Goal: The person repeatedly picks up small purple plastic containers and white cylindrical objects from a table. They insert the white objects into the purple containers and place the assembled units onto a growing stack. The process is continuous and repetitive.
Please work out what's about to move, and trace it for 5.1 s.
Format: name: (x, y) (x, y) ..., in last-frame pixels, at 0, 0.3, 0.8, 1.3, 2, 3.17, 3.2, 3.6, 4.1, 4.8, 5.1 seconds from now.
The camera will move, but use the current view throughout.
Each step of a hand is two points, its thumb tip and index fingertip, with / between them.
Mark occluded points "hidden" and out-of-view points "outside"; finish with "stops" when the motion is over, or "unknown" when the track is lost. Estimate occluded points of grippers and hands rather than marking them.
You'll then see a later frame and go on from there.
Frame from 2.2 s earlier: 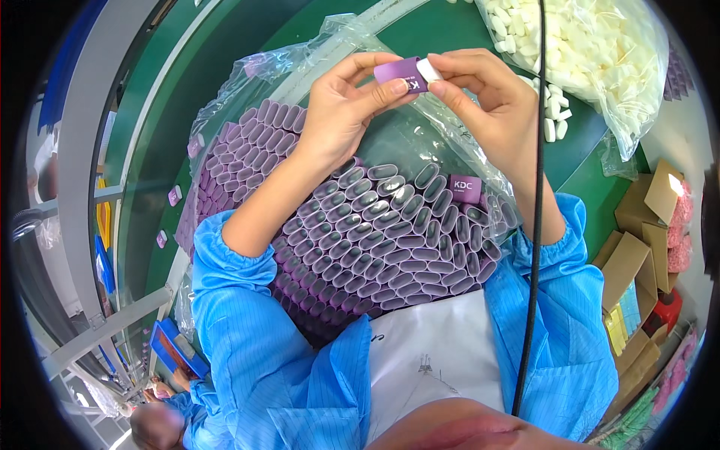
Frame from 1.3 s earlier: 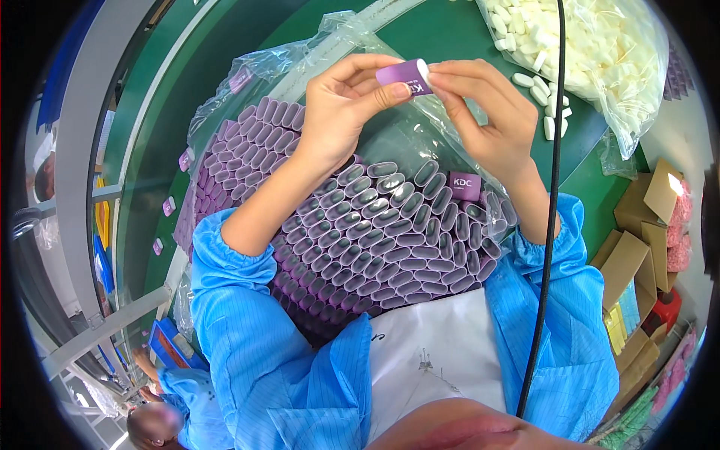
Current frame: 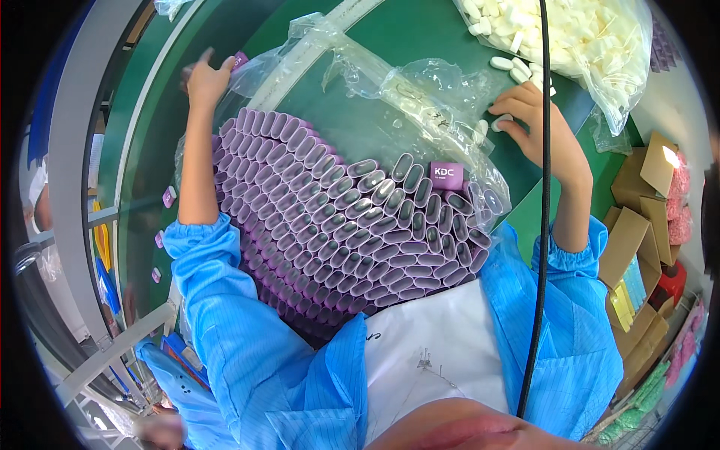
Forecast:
purple plastic container: (238, 61) (204, 130) stops
purple plastic container: (402, 168) (402, 168) (407, 97) (407, 103) (408, 100) (240, 75) stops
purple plastic container: (446, 175) (446, 175) (446, 175) (446, 175) (446, 175) (446, 175) (446, 175) (457, 175) (417, 115) (418, 115) (428, 116)
white oval insert: (502, 123) (501, 140) (453, 91) (433, 94) (429, 94) hidden hidden hidden hidden hidden hidden
white oval insert: (502, 63) (502, 63) (502, 63) (502, 63) (502, 63) (507, 66) (506, 66) (494, 69) (447, 116) (429, 113) (440, 113)
left hand: (231, 53)/(222, 49) (407, 160)/(411, 130) (401, 115)/(405, 81) (407, 122)/(410, 82) (403, 119)/(404, 81) (284, 45)/(278, 32) (323, 55)/(317, 43) (450, 176)/(442, 155) (424, 127)/(432, 109) (433, 133)/(435, 114) (434, 134)/(439, 110)
right hand: (505, 124)/(498, 109) (508, 140)/(503, 127) (465, 102)/(466, 80) (446, 105)/(442, 90) (447, 109)/(443, 94) (505, 70)/(505, 61) (504, 71)/(505, 61) (487, 77)/(497, 60) (457, 123)/(452, 99) (447, 122)/(437, 106) (457, 121)/(449, 103)

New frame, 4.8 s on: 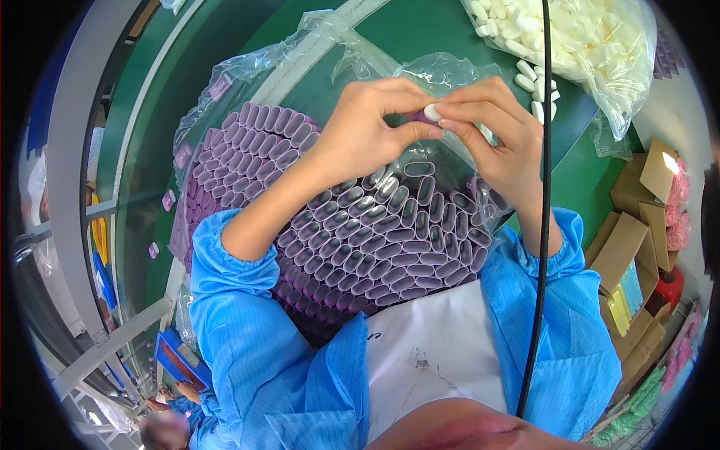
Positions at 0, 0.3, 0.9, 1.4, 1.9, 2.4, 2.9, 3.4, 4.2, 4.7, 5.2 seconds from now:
purple plastic container: (422, 115) (432, 115) (436, 103) (439, 112) (411, 85) (243, 52) (223, 91) stops
purple plastic container: (420, 169) (420, 169) (420, 169) (420, 169) (420, 169) (420, 169) (417, 168) (448, 128) (452, 119) (257, 14) (205, 122)
white oval insert: (433, 112) (444, 112) (449, 104) (448, 111) (419, 87) hidden hidden hidden hidden hidden hidden
white oval insert: hidden hidden hidden hidden hidden (481, 128) (495, 100) (468, 121) (462, 113) hidden hidden
left hand: (435, 133)/(438, 114) (437, 134)/(442, 110) (433, 117)/(443, 89) (434, 119)/(448, 93) (397, 91)/(409, 67) (234, 37)/(229, 27) (416, 178)/(445, 147) (417, 132)/(435, 98) (418, 126)/(431, 89) (248, 20)/(252, 11) (372, 134)/(359, 113)
right hand: (450, 122)/(441, 106) (460, 121)/(453, 103) (461, 115)/(467, 101) (465, 111)/(470, 90) (489, 80)/(491, 66) (478, 133)/(495, 127) (497, 112)/(502, 95) (472, 133)/(477, 118) (471, 140)/(474, 120) (529, 87)/(530, 76) (518, 87)/(519, 81)

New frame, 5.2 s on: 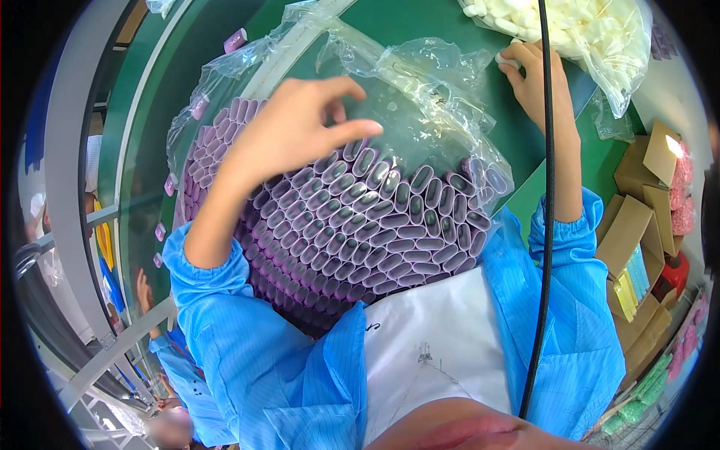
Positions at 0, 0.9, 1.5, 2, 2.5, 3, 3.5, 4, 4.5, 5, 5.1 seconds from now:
purple plastic container: (354, 148) (406, 115) (402, 110) (404, 110) (412, 113) (251, 21) (241, 47) stops
purple plastic container: (364, 162) (364, 162) (364, 162) (364, 162) (364, 162) (364, 162) (364, 162) (388, 103) (402, 109) stops
white oval insert: (506, 61) (425, 101) (427, 102) (428, 105) (434, 118) hidden hidden hidden hidden hidden hidden
white oval insert: hidden (531, 89) (531, 89) (531, 89) (531, 89) (531, 89) (516, 87) (441, 104) (426, 99) (424, 103) (421, 97)
left hand: (358, 121)/(345, 101) (395, 122)/(411, 93) (390, 119)/(408, 88) (395, 121)/(409, 89) (397, 124)/(417, 98) (250, 24)/(257, 15) (375, 164)/(378, 135) (377, 118)/(389, 85) (396, 125)/(405, 90) (393, 125)/(400, 88) (392, 124)/(398, 88)
right hand: (508, 64)/(509, 58) (435, 112)/(434, 98) (441, 115)/(442, 99) (444, 119)/(441, 101) (440, 104)/(435, 91) (532, 67)/(540, 66) (519, 93)/(526, 93) (454, 111)/(454, 92) (433, 114)/(436, 100) (435, 125)/(436, 106) (433, 127)/(432, 108)

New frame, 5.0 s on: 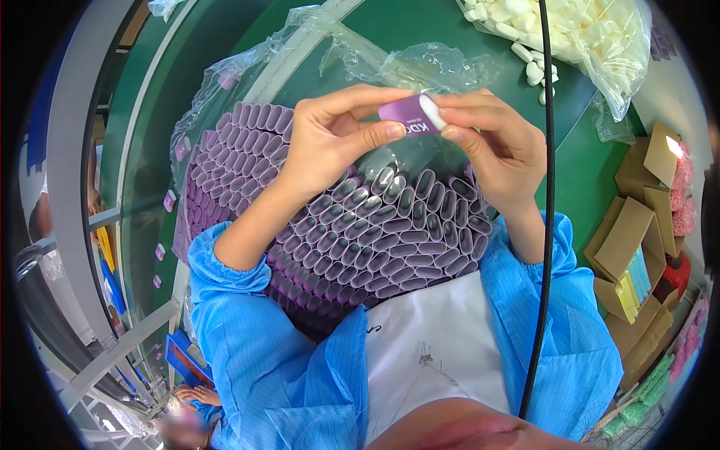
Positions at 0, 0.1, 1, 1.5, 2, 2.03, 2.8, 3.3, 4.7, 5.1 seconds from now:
purple plastic container: (407, 115) (407, 111) (231, 70) stops
purple plastic container: (382, 180) (382, 180) (382, 180) (376, 125) (402, 119) (402, 118) (400, 124) (408, 131) (225, 76) (225, 76)
purple plastic container: (394, 189) (394, 189) (394, 189) (394, 189) (394, 189) (394, 189) (394, 189) (394, 189) (401, 106) (414, 124)
white oval insert: (522, 52) (522, 52) (528, 70) (489, 74) (419, 119) (418, 118) (416, 121) hidden hidden hidden
white oval insert: hidden hidden hidden (510, 47) (510, 47) (510, 47) (510, 47) (510, 47) (454, 92) (440, 116)
left hand: (398, 130)/(405, 93) (397, 129)/(404, 93) (382, 136)/(386, 102) (370, 137)/(383, 111) (408, 134)/(418, 103) (410, 136)/(419, 103) (408, 141)/(419, 105) (403, 141)/(420, 107) (390, 127)/(398, 88) (404, 136)/(418, 102)
right hand: (440, 130)/(441, 112) (437, 133)/(437, 114) (514, 65)/(530, 61) (485, 80)/(494, 74) (445, 119)/(441, 104) (439, 125)/(434, 110) (438, 134)/(433, 117) (433, 150)/(427, 119) (464, 105)/(465, 86) (447, 126)/(446, 111)

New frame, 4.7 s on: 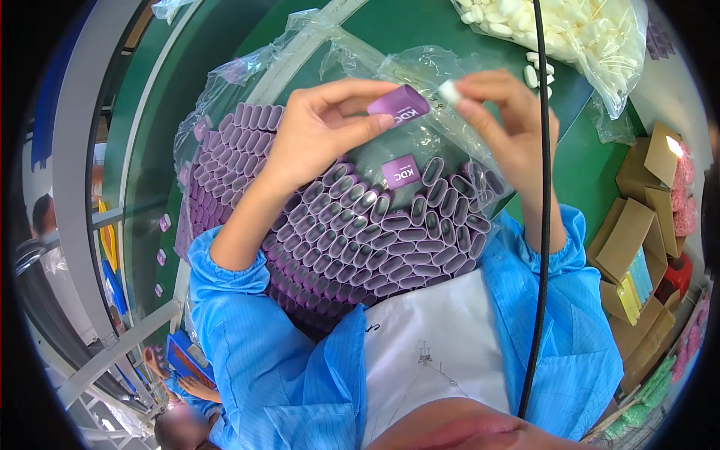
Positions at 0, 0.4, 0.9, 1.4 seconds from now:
purple plastic container: (398, 106) (411, 122) (406, 115) (405, 119)
white oval insert: (450, 92) (436, 114) (432, 111) (422, 108)
left hand: (388, 127)/(396, 89) (402, 135)/(415, 102) (399, 133)/(410, 94) (396, 130)/(407, 92)
right hand: (461, 104)/(461, 86) (443, 125)/(442, 110) (448, 124)/(448, 108) (442, 131)/(440, 115)

